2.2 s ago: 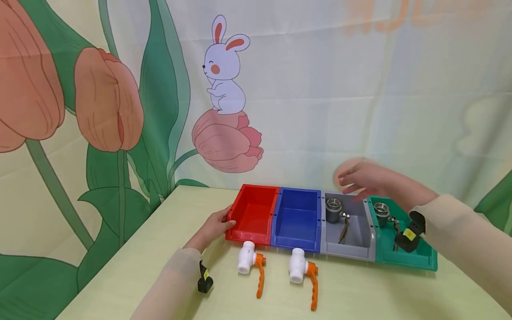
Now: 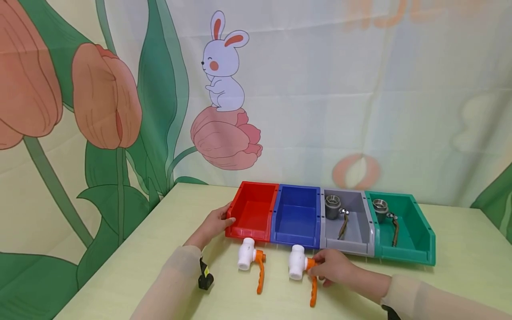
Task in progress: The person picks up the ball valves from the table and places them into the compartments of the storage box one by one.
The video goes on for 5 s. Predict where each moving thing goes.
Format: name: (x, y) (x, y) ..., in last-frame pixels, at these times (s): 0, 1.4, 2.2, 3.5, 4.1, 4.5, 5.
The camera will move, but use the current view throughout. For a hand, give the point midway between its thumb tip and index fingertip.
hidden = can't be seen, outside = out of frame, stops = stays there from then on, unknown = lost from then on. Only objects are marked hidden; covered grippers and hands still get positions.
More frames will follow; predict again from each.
white ball valve with orange handle: (301, 264) (297, 267) (298, 239) (296, 183) (293, 178) (292, 189) (291, 200)
right hand: (298, 256) (294, 258) (295, 232) (293, 181) (289, 179) (288, 189) (287, 197)

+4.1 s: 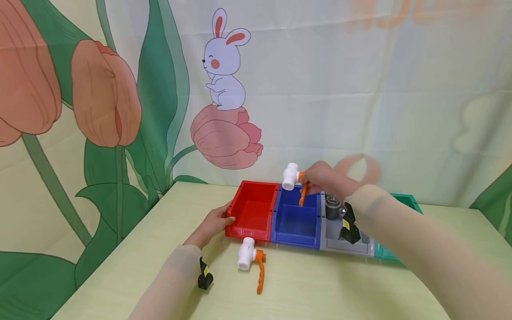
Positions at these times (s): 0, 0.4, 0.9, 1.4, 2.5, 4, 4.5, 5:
white ball valve with orange handle: (294, 178) (292, 189) (291, 200) (292, 203) (292, 203) (290, 210) stops
right hand: (290, 179) (288, 189) (287, 197) (287, 201) (286, 200) (283, 204) stops

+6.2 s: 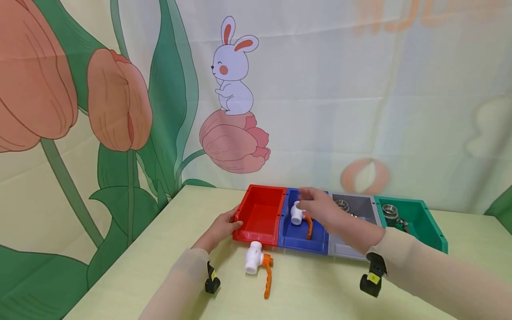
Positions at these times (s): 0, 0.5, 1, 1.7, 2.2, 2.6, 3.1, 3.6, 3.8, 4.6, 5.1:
white ball valve with orange handle: (258, 260) (258, 260) (258, 260) (257, 259) (255, 259) (255, 259) (255, 254) (258, 234) (259, 227) (263, 199) (262, 201)
right hand: (286, 194) (271, 243) (261, 254) (259, 252) (257, 251) (254, 252) (254, 247) (257, 230) (259, 222) (263, 200) (262, 200)

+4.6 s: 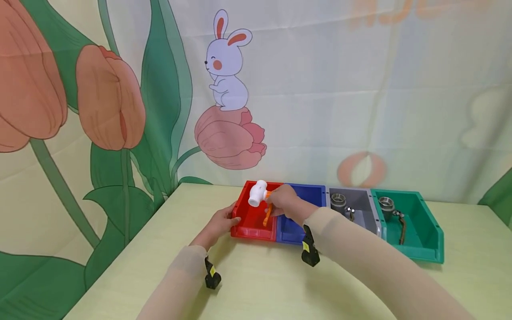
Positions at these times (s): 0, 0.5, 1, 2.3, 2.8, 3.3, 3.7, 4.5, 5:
white ball valve with orange handle: (261, 196) (259, 197) (256, 200) hidden (254, 213) stops

